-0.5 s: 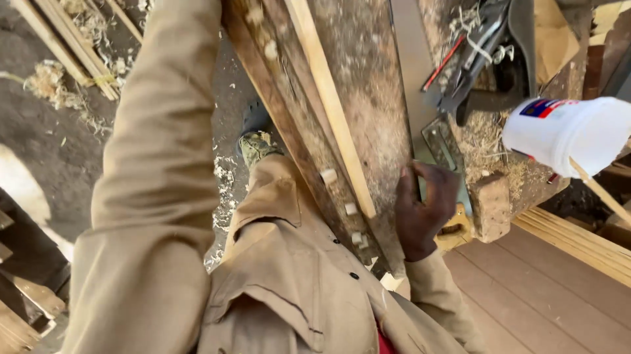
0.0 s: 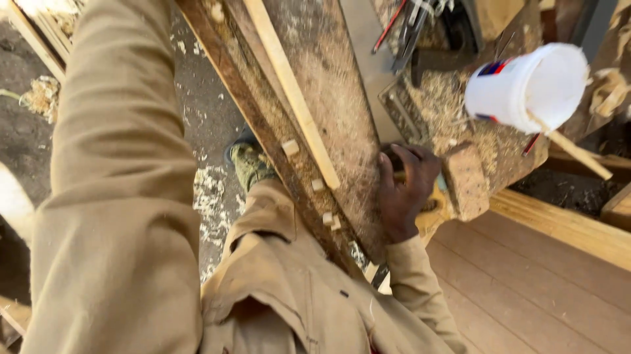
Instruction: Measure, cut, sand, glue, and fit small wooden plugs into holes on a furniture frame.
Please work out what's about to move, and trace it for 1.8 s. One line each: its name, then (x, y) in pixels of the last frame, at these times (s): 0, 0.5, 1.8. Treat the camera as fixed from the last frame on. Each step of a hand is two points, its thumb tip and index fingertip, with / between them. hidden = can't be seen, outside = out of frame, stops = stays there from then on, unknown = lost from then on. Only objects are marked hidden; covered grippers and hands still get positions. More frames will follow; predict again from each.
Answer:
long pale wooden strip: hidden outside (275, 41)
hand saw with yellow wooden handle: (383, 98) (382, 121) (382, 121)
right hand: (386, 155)/(395, 151) (314, 173)/(321, 142) (440, 95)/(442, 32)

